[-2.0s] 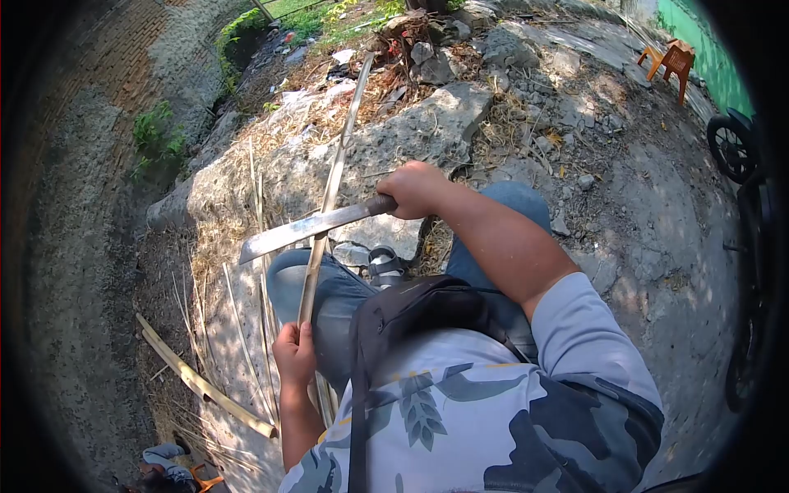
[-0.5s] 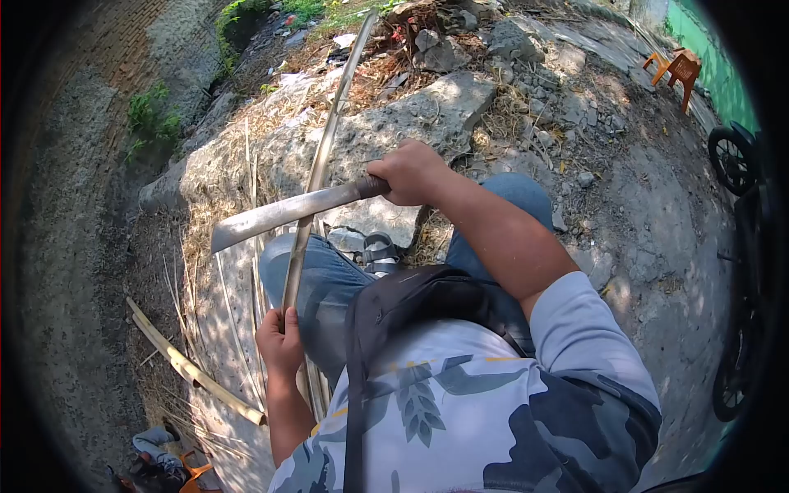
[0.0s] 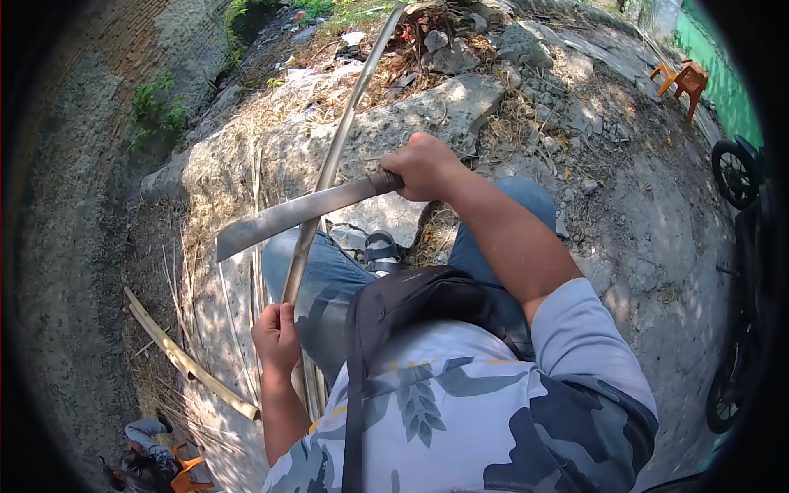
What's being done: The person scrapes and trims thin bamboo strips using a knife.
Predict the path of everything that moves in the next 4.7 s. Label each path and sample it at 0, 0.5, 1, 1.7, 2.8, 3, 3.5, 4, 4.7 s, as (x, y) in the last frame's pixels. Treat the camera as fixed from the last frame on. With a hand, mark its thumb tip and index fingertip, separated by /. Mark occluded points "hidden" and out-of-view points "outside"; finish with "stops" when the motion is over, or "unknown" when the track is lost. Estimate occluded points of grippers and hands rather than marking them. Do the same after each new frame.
machete with wooden handle: (308, 208) (305, 234) (303, 193) (315, 208) (323, 132) (309, 207) (324, 138) (330, 126) (326, 123)
wide flat bamboo strip: (325, 179) (322, 173) (330, 168) (343, 181) (325, 180) (330, 176) (324, 186) (317, 190) (319, 181)
left hand: (285, 304)/(291, 315) (285, 299)/(291, 310) (291, 299)/(298, 309) (291, 309)/(294, 319) (279, 320)/(283, 332) (288, 308)/(293, 317) (276, 322)/(283, 333) (270, 328)/(276, 341) (278, 320)/(283, 335)
right hand: (401, 183)/(399, 175) (393, 194)/(391, 186) (394, 190)/(393, 179) (402, 190)/(399, 183) (408, 158)/(410, 149) (397, 189)/(397, 180) (410, 162)/(412, 153) (417, 156)/(417, 146) (401, 168)/(407, 156)

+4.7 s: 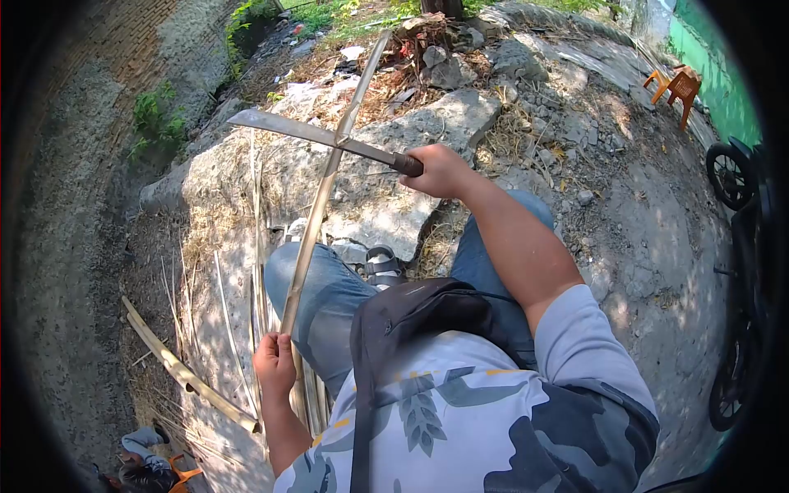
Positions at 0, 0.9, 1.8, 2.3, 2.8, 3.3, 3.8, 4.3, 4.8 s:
machete with wooden handle: (330, 138) (316, 224) (325, 158) (330, 141) (322, 223) (335, 150) (319, 252) (334, 159) (330, 146)
wide flat bamboo strip: (323, 195) (314, 188) (316, 188) (323, 193) (329, 192) (330, 200) (346, 201) (311, 210) (315, 212)
left hand: (282, 331)/(286, 346) (289, 323)/(295, 338) (286, 321)/(290, 339) (278, 329)/(284, 346) (282, 321)/(287, 338) (271, 335)/(278, 352) (286, 327)/(286, 346) (270, 345)/(276, 362) (268, 350)/(270, 368)
right hand: (404, 183)/(409, 171) (407, 186)/(403, 180) (418, 178)/(415, 167) (417, 167)/(417, 159) (408, 200)/(403, 193) (412, 185)/(419, 175) (401, 215)/(396, 211) (404, 213)/(411, 203) (413, 179)/(412, 169)

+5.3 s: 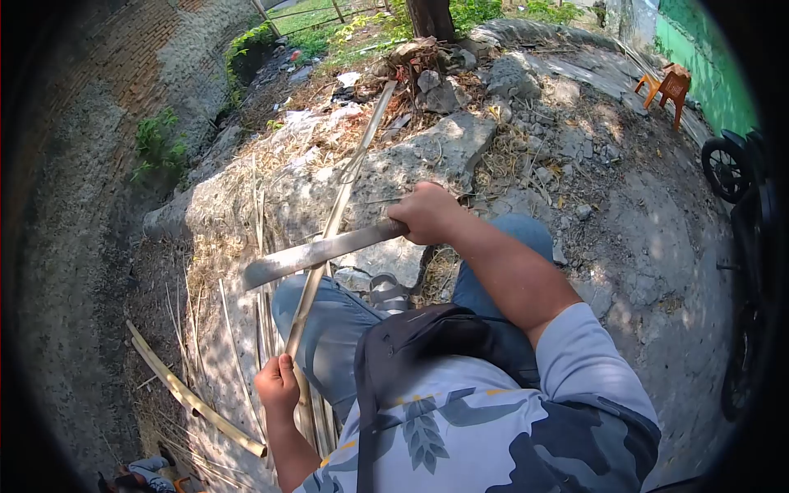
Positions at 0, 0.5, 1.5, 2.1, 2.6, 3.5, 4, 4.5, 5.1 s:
machete with wooden handle: (325, 250) (342, 164) (349, 165) (345, 161) (329, 228) (326, 270) (349, 163) (327, 232) (345, 148)
wide flat bamboo strip: (332, 227) (313, 234) (337, 240) (334, 239) (338, 228) (322, 235) (303, 245) (312, 246) (314, 244)
left hand: (284, 355)/(287, 371) (272, 370)/(280, 383) (282, 372)/(285, 388) (283, 373)/(286, 385) (281, 361)/(284, 377) (273, 364)/(280, 378) (260, 380)/(268, 395) (265, 380)/(272, 395) (295, 372)/(286, 374)
right hand: (410, 230)/(404, 226) (418, 200)/(419, 192) (413, 210)/(419, 197) (412, 203)/(415, 194) (418, 210)/(412, 200) (409, 237)/(402, 235) (417, 213)/(415, 204) (413, 214)/(409, 209) (405, 204)/(408, 195)

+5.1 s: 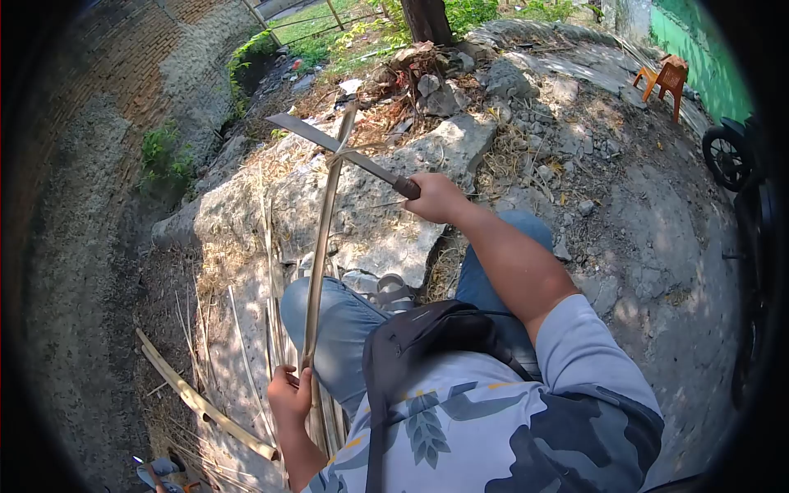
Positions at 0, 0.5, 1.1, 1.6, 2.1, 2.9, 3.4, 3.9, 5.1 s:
machete with wooden handle: (348, 153) (337, 240) (358, 172) (334, 267) (354, 167) (426, 94) (308, 177) (230, 266) (281, 222)
wide flat bamboo strip: (320, 246) (337, 255) (320, 272) (334, 265) (316, 268) (244, 319) hidden hidden hidden
left hand: (304, 370)/(295, 372) (305, 352)/(310, 364) (278, 374)/(286, 386) (282, 370)/(288, 384) (277, 377)/(285, 390) (258, 395)/(270, 402) (276, 358)/(279, 356) (319, 283)/(319, 264) (316, 260)/(315, 258)
right hand: (407, 205)/(410, 195) (412, 218)/(407, 216) (426, 208)/(427, 200) (410, 229)/(406, 225) (425, 200)/(425, 193) (437, 158)/(449, 162) (365, 239)/(372, 219) (320, 292)/(295, 229) unknown

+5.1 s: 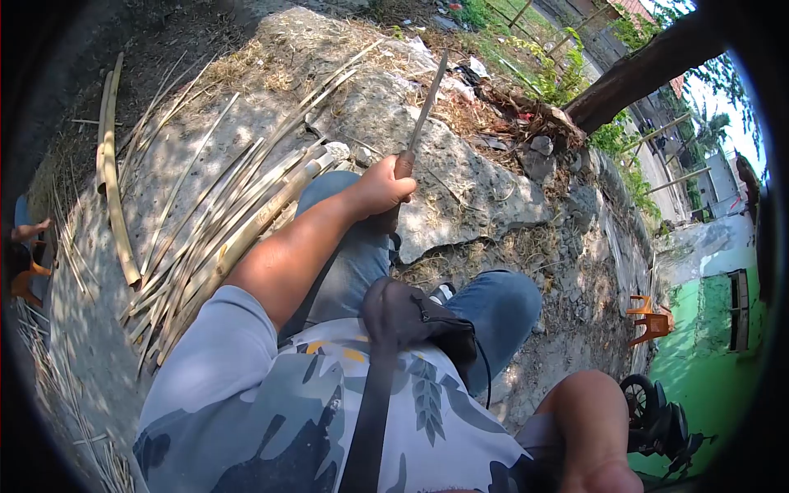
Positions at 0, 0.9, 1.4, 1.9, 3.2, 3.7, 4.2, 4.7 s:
machete with wooden handle: (420, 123) (425, 130) (425, 131) (421, 133) (560, 178) (531, 209) (522, 199) (513, 189)
left hand: (413, 184)/(406, 178) (413, 186)/(409, 181) (411, 183)/(406, 182) (402, 178)/(399, 173) (554, 233)/(543, 228) (521, 246)/(508, 231) (272, 182)/(273, 185) (229, 282)/(209, 278)

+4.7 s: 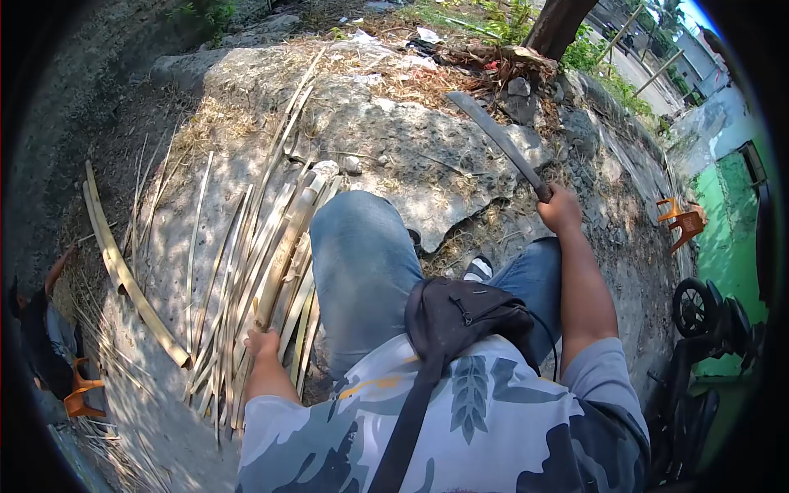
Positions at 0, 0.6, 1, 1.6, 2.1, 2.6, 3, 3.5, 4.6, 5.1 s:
machete with wooden handle: (505, 145) (510, 136) (499, 143) (491, 142) (490, 150) (487, 137) (502, 87) (543, 100) (489, 106) (501, 102)
thin greenish bamboo strip: hidden hidden hidden hidden hidden hidden (257, 295) (213, 168) (466, 155) (453, 157)
left hand: (272, 330)/(252, 334) (260, 347)/(243, 350) (289, 355)/(268, 349) (294, 363)/(279, 360) (315, 363)/(297, 356) (301, 368)/(297, 377) (250, 379)/(254, 404) (204, 331)/(206, 349) (408, 258)/(393, 275) (399, 285)/(376, 295)
right hand: (540, 201)/(547, 190) (535, 199)/(540, 191) (530, 201)/(537, 193) (526, 202)/(530, 192) (526, 208)/(532, 199) (518, 200)/(525, 187) (518, 166)/(522, 160) (539, 173)/(540, 168) (515, 185)/(519, 174) (525, 182)/(528, 172)

